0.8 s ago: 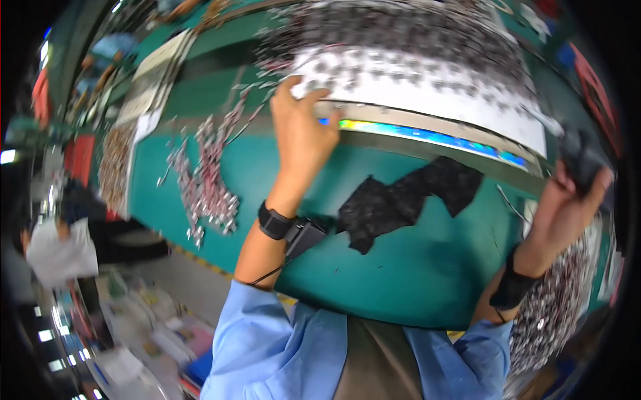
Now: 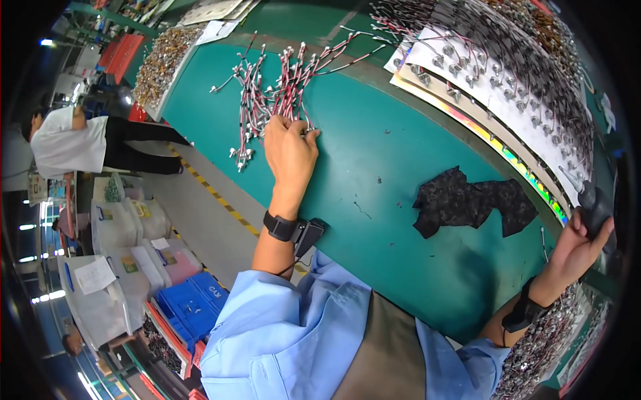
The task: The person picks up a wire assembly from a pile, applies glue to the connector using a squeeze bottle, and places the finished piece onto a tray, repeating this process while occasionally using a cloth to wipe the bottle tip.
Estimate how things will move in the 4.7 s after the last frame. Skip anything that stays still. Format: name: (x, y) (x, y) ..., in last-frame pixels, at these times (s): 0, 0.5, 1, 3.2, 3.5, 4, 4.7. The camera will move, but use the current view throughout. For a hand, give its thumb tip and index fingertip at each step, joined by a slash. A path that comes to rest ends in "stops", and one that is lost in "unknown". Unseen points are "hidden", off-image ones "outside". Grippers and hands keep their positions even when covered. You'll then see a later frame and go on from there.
dark squeeze glue bottle: (594, 208) (592, 221) (561, 195) hidden (530, 190) (531, 177) (616, 225)
red, white and black wire assembly with metal connector: (304, 114) (343, 76) (429, 125) (437, 134) (438, 135) (436, 132) (467, 36)
left hand: (314, 136)/(303, 127) (365, 99)/(361, 87) (430, 157)/(432, 143) (435, 168)/(437, 153) (435, 168)/(437, 153) (433, 166)/(434, 151) (473, 68)/(466, 55)
right hand: (608, 227)/(605, 206) (608, 237)/(604, 205) (585, 212)/(574, 169) unknown

